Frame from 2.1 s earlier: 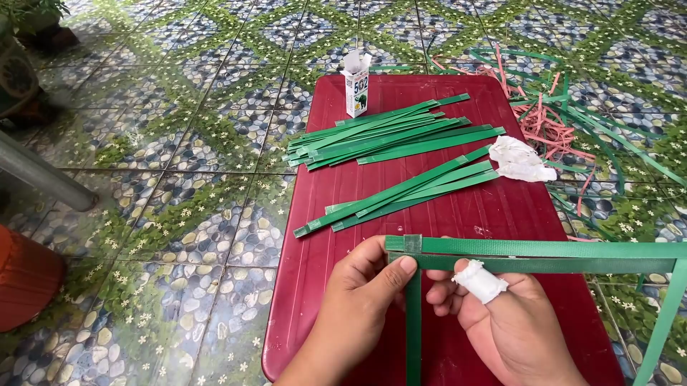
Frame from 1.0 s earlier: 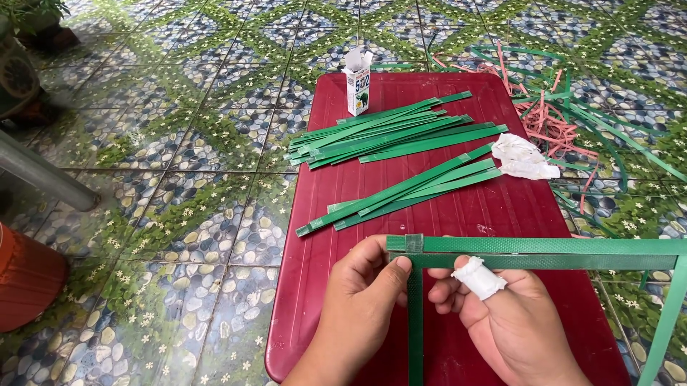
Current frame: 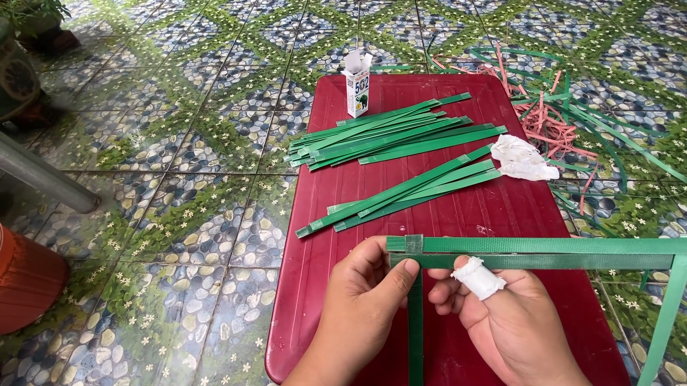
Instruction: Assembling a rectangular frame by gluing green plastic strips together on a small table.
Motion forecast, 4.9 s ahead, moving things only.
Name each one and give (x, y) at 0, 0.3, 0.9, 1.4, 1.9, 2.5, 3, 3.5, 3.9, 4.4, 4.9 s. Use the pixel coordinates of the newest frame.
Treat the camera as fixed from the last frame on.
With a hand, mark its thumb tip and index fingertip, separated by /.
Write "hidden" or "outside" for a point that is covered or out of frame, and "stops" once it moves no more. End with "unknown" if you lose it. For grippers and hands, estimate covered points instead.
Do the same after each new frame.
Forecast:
green plastic strip frame: (537, 253) (536, 253) (539, 252) (541, 252) (512, 230) (459, 213) stops
left hand: (414, 262)/(417, 259) (412, 262)/(416, 261) (413, 261)/(418, 260) (413, 260)/(411, 268) (387, 246)/(384, 250) (346, 224)/(356, 220) (349, 224)/(359, 211) (350, 224)/(361, 214) (348, 224)/(361, 216) (347, 226)/(340, 244) (349, 235)/(362, 220)
right hand: (458, 264)/(450, 268) (460, 268)/(453, 266) (462, 265)/(452, 265) (461, 266)/(451, 264) (457, 296)/(432, 276) (585, 227)/(571, 223) (575, 219)/(565, 211) (580, 219)/(570, 212) (576, 220)/(569, 211) (576, 221)/(565, 219) (573, 229)/(584, 211)

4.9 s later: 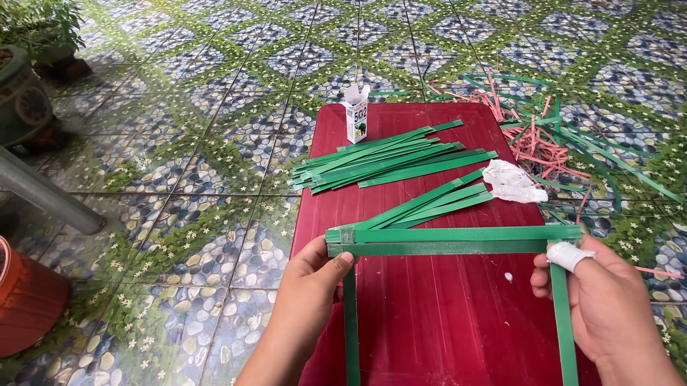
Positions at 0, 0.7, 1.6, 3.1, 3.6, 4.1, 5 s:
green plastic strip frame: (453, 240) (452, 240) (452, 240) (445, 238) (424, 218) (359, 237) (369, 318)
left hand: (348, 257)/(360, 244) (349, 260)/(362, 245) (349, 249)/(363, 241) (341, 246)/(353, 244) (326, 242)/(330, 243) (316, 315)/(313, 302) (348, 243)/(346, 230)
right hand: (559, 251)/(570, 233) (560, 256)/(567, 227) (562, 261)/(573, 228) (552, 258)/(548, 248) (574, 253)/(559, 224) (622, 231)/(633, 209) (520, 280)/(525, 260)

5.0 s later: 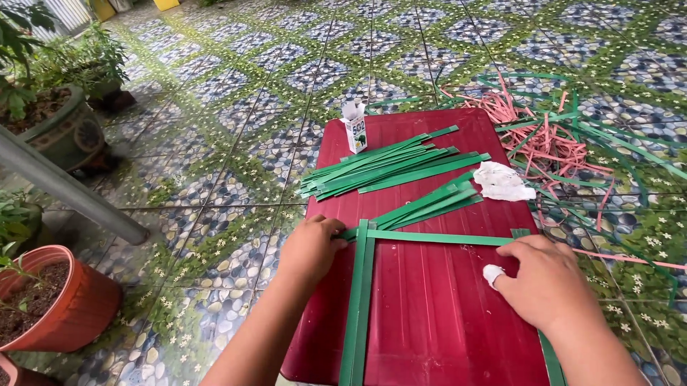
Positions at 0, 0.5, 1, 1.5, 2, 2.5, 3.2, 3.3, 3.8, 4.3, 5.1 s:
green plastic strip frame: (360, 306) (361, 304) (359, 318) (359, 318) (359, 318) (359, 318) (359, 318) (359, 318) (362, 323) (372, 314) (373, 312)
dark green plastic strip: hidden hidden (435, 200) (468, 247) (409, 293) (400, 311) (403, 290) (402, 292) (392, 307) stops
green plastic strip: hidden hidden (435, 200) (467, 241) (387, 226) (369, 221) (361, 263) (362, 263) (353, 261) (356, 255) (358, 255)
left hand: (343, 242)/(342, 231) (333, 227)/(330, 223) (371, 272)/(373, 273) (385, 301)/(393, 305) (335, 294)/(332, 300) (322, 278)/(346, 279) (373, 317)/(349, 303) (373, 314)/(350, 303) (372, 301)/(352, 295) (372, 300)/(371, 282) (376, 302)/(378, 278)
right hand: (493, 270)/(501, 253) (502, 267)/(501, 254) (460, 282)/(428, 252) (403, 290)/(392, 278) (396, 309)/(391, 294) (390, 326)/(385, 305) (402, 321)/(393, 297) (400, 319)/(393, 299) (392, 330)/(392, 293) (393, 330)/(397, 289) (404, 324)/(398, 288)

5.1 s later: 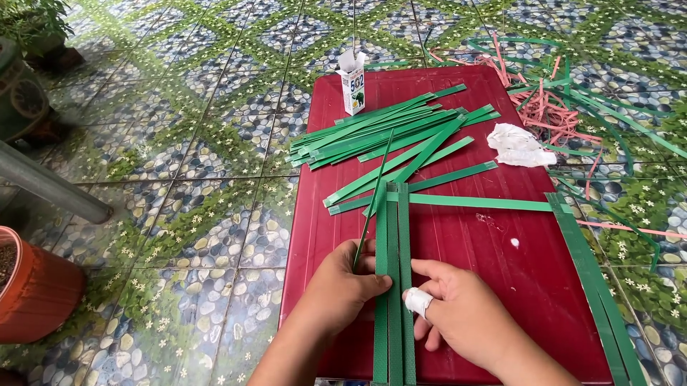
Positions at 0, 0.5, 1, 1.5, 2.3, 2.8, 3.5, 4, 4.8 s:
green plastic strip frame: (388, 292) (386, 294) (383, 299) (386, 300) (385, 300) (386, 300) (386, 299) (386, 297) (385, 276)
dark green plastic strip: (406, 284) (407, 289) (403, 297) stops
green plastic strip: (366, 227) (367, 229) (365, 228) (370, 226) (370, 227) (372, 227) (373, 225) (421, 216) (448, 298)
left hand: (389, 280)/(388, 252) (389, 279)/(376, 249) (385, 281)/(369, 251) (386, 286)/(370, 256) (386, 284)/(369, 257) (386, 285)/(369, 260) (387, 284)/(369, 260) (388, 258)/(412, 255) (396, 281)/(392, 243)
right hand: (422, 303)/(411, 263) (413, 304)/(414, 259) (413, 314)/(410, 261) (411, 313)/(406, 263) (421, 333)/(400, 277) (421, 328)/(401, 275) (415, 333)/(399, 278) (468, 253)/(452, 213) (473, 314)/(430, 282)

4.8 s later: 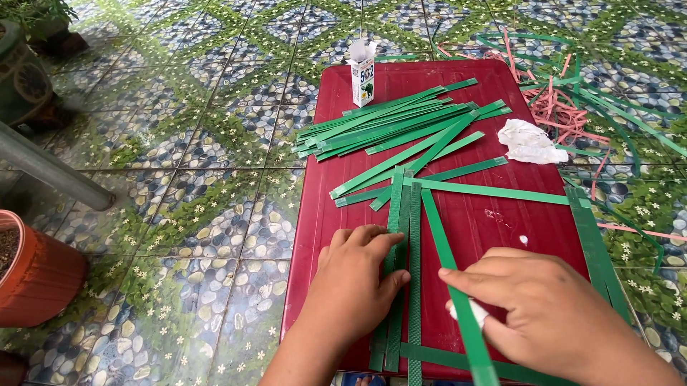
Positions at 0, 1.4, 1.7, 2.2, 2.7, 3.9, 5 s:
green plastic strip frame: (393, 268) (390, 265) (394, 258) (393, 250) (400, 251) (396, 245) (413, 261)
green plastic strip: (457, 292) (505, 283) (518, 289) (477, 290) (477, 282) (486, 272) (482, 274)
left hand: (405, 273)/(401, 235) (400, 277)/(380, 252) (400, 276)/(396, 265) (401, 270)/(393, 262) (409, 269)/(393, 263) (409, 261)/(397, 240) (415, 291)/(394, 278)
right hand: (483, 308)/(440, 275) (495, 278)/(488, 266) (503, 282)/(498, 290) (487, 295)/(484, 297) (481, 284)/(462, 289) (477, 265)/(446, 260) (464, 263)/(443, 264)

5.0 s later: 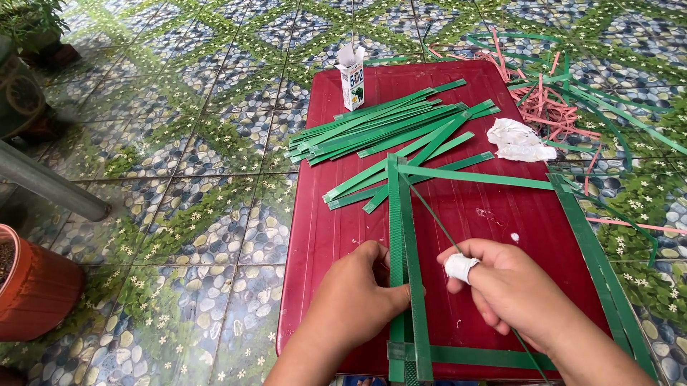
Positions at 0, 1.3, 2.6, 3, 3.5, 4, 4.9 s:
green plastic strip frame: (404, 263) (419, 269) (394, 276) (392, 277) (391, 275) (391, 275) (381, 265)
dark green plastic strip: hidden (402, 280) (377, 262) (343, 266) (322, 286) (354, 264) (358, 251)
green plastic strip: (472, 273) (472, 270) (436, 267) (441, 270) (441, 268) (442, 264) (484, 246)
left hand: (406, 293)/(385, 280) (395, 289)/(402, 306) (370, 260)/(377, 265) (339, 244)/(348, 247) (314, 283)/(325, 291) (346, 260)/(354, 260) (382, 259)/(389, 255)
right hand: (454, 263)/(435, 265) (455, 267)/(432, 251) (415, 285)/(400, 257) (417, 282)/(400, 260) (416, 281)/(402, 260) (416, 284)/(403, 259) (470, 245)/(438, 249)

